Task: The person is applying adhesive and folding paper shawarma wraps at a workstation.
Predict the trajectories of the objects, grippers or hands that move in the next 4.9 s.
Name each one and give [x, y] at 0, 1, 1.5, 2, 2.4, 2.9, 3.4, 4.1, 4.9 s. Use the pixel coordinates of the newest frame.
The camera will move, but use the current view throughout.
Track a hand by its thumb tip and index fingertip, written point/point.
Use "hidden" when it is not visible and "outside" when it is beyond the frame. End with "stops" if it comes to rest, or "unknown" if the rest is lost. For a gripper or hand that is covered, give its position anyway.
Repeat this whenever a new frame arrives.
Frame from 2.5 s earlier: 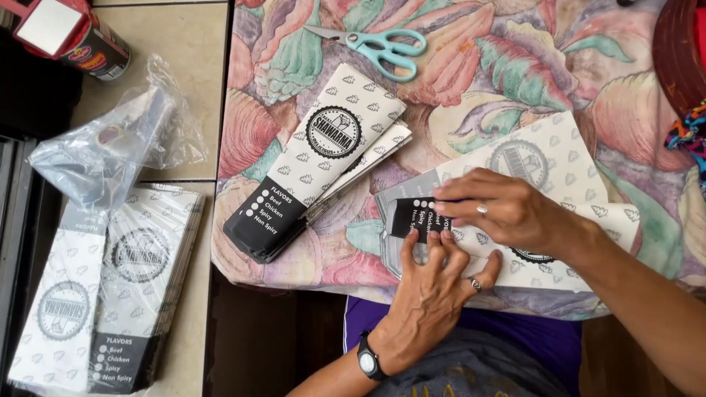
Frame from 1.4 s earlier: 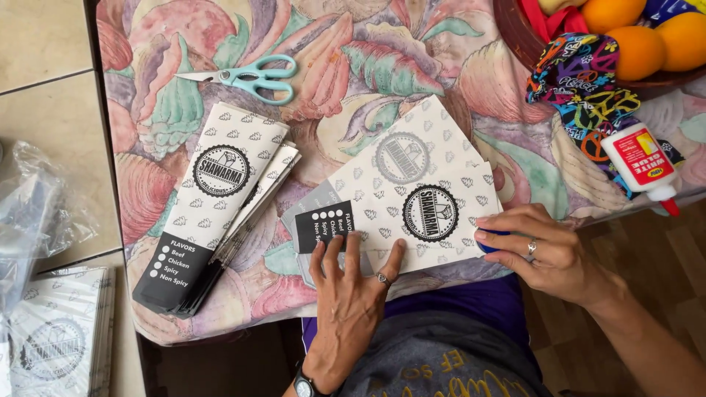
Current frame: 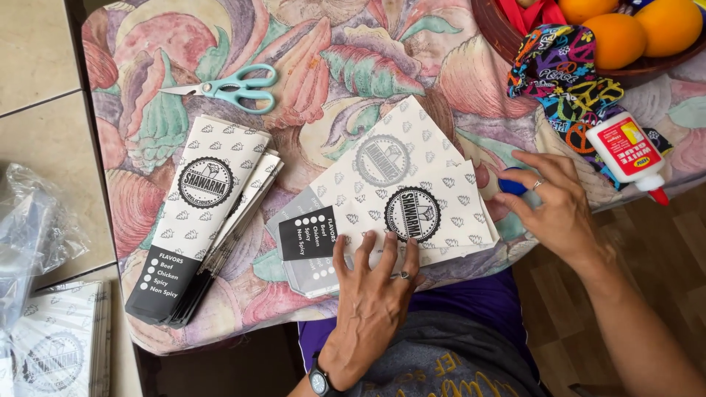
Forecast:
blue bottle cap: [513, 184] [461, 168] [282, 237] [513, 156] [510, 157] [506, 156] [511, 154] stops
printed paper shawarma wrapper: [392, 221] [383, 223] [393, 225] [392, 220] [388, 223] [198, 202] [200, 202] stops
printed paper shawarma wrapper: [375, 172] [375, 172] [375, 172] [375, 172] [375, 172] [375, 172] [375, 172] [385, 200] [382, 201]
left hand: [421, 270]/[414, 241] [396, 277]/[412, 243] [391, 278]/[415, 243] [393, 269]/[415, 239] [394, 251]/[434, 233] [213, 206]/[184, 193] [227, 237]/[189, 190] [373, 282]/[364, 260] [368, 270]/[362, 259]
right hand: [499, 193]/[502, 175] [463, 189]/[453, 172] [285, 255]/[272, 246] [500, 169]/[502, 149] [496, 165]/[502, 147] [492, 164]/[498, 146] [454, 242]/[455, 218] [441, 257]/[437, 243] [438, 244]/[439, 239]

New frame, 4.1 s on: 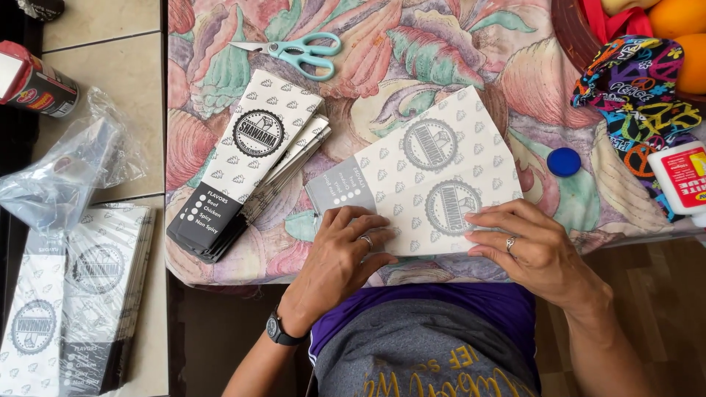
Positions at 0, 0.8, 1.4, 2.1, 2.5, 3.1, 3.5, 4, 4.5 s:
left hand: [398, 258]/[394, 236] [396, 246]/[391, 235] [399, 254]/[389, 242] [389, 245]/[386, 242] [373, 247]/[382, 244] [345, 249]/[340, 245] [339, 247]/[338, 248] [339, 240]/[336, 248] [340, 238]/[335, 246]
right hand: [470, 248]/[468, 233] [471, 234]/[472, 230] [440, 233]/[446, 234] [438, 237]/[442, 236] [393, 245]/[395, 242] [390, 246]/[392, 249] [393, 242]/[393, 245] [389, 238]/[404, 242] [389, 237]/[404, 241]

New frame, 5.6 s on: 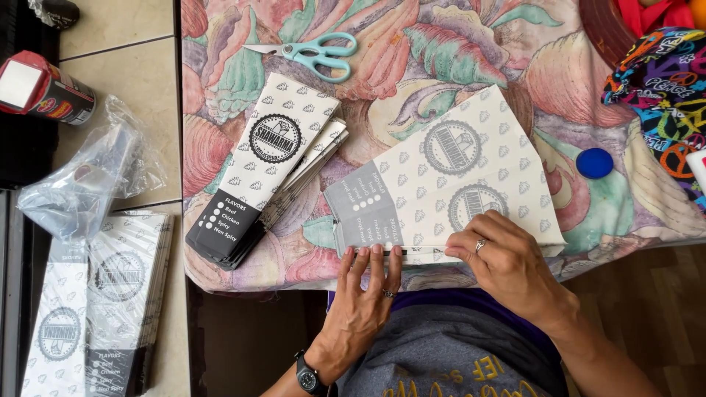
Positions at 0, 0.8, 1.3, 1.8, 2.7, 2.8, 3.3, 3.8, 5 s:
blue bottle cap: [593, 163] [593, 163] [593, 163] [593, 163] [593, 163] [593, 163] [468, 255] [477, 250] [512, 245]
left hand: [378, 277]/[398, 249] [381, 269]/[439, 250] [377, 259]/[453, 255] [377, 264]/[453, 245] [368, 268]/[448, 248] [368, 269]/[449, 248] [385, 267]/[447, 249] [384, 264]/[447, 245] [387, 272]/[448, 247]
right hand: [447, 244]/[453, 247] [451, 243]/[468, 244] [481, 243]/[491, 243] [505, 242]/[521, 243] [559, 239]/[558, 223] [590, 187]/[598, 178] [458, 264]/[468, 256] [460, 265]/[470, 249] [492, 257]/[502, 245]

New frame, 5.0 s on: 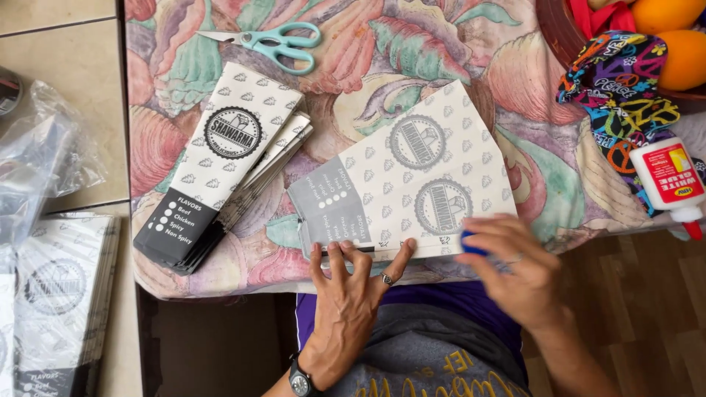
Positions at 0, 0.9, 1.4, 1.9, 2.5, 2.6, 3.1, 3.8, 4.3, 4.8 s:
blue bottle cap: [474, 241] [358, 245] [322, 249] [303, 237] [267, 217] stops
printed paper shawarma wrapper: [414, 183] [407, 184] [406, 184] [405, 182] [403, 185] [404, 185] [403, 186] [402, 177] [407, 185] [390, 204]
left hand: [354, 271]/[413, 245] [370, 269]/[368, 250] [335, 264]/[323, 256] [306, 255]/[306, 247] [316, 255]/[322, 248] [322, 252]/[318, 257] [341, 246]/[349, 233] [388, 269]/[366, 245] [395, 261]/[368, 225] [395, 259]/[366, 225]
right hand: [456, 254]/[465, 241] [380, 263]/[385, 237] [404, 253]/[404, 246] [402, 251]/[402, 245] [398, 255]/[399, 243] [400, 252]/[400, 243] [398, 236]/[401, 238] [390, 218]/[393, 228] [397, 126]/[388, 105] [398, 154]/[399, 150]

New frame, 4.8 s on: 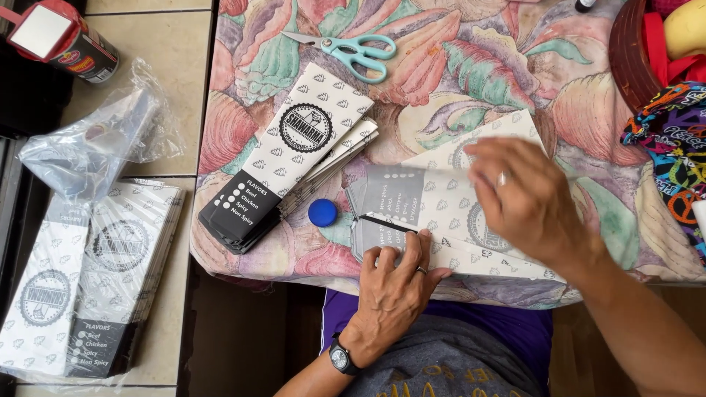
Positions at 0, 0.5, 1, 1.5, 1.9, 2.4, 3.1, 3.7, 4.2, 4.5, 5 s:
blue bottle cap: [322, 213] [322, 213] [322, 213] [322, 213] [322, 213] [322, 213] [322, 213] [322, 213] [370, 207] [407, 202] [368, 189]
printed paper shawarma wrapper: [455, 215] [477, 219] [476, 217] [479, 214] [476, 215] [476, 212] [473, 214] [471, 213] [480, 206] [472, 219] [485, 213]
left hand: [451, 269]/[425, 232] [422, 248]/[415, 242] [403, 225]/[398, 231] [391, 223]/[408, 218] [385, 219]/[415, 220] [389, 224]/[400, 227] [411, 247]/[442, 234] [455, 281]/[472, 231] [423, 251]/[431, 252] [427, 270]/[465, 249] [423, 258]/[470, 233]
right hand: [472, 168]/[474, 165] [453, 235]/[451, 234] [492, 249]/[488, 249] [533, 252]/[542, 259] [535, 256]/[540, 257] [538, 241]/[537, 250] [551, 257]/[514, 251] [509, 266]/[514, 252] [320, 210]/[328, 223] [408, 213]/[396, 200] [369, 201]/[359, 188]

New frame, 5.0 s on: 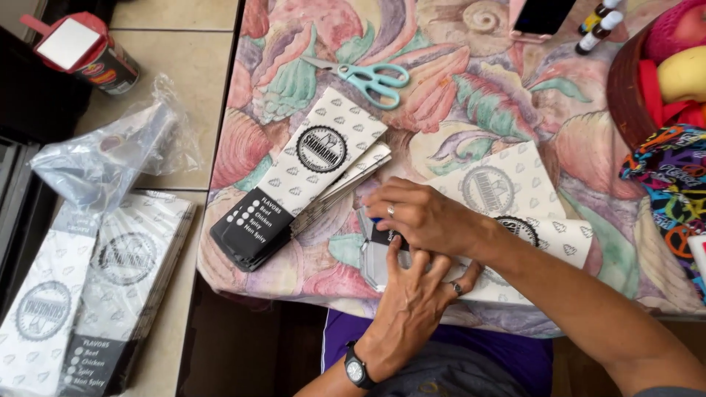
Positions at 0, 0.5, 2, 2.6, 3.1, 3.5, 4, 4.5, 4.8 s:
blue bottle cap: [377, 215] [511, 218] [389, 223] [612, 229] [378, 230] [539, 252] [611, 250] stops
printed paper shawarma wrapper: [493, 245] [476, 247] [482, 249] [479, 250] [478, 252] [472, 258] [470, 259] [327, 153] [300, 172]
left hand: [430, 286]/[477, 264] [430, 289]/[482, 267] [432, 288]/[481, 266] [421, 286]/[481, 269] [443, 306]/[476, 277] [456, 309]/[468, 267] [419, 272]/[443, 264] [275, 166]/[276, 155] [299, 202]/[264, 182]
right hand: [377, 227]/[369, 214] [510, 232]/[508, 220] [381, 238]/[380, 225] [596, 243]/[605, 222] [374, 241]/[376, 228] [529, 270]/[531, 248] [593, 250]/[605, 237] [587, 249]/[604, 236] [587, 246]/[604, 236]

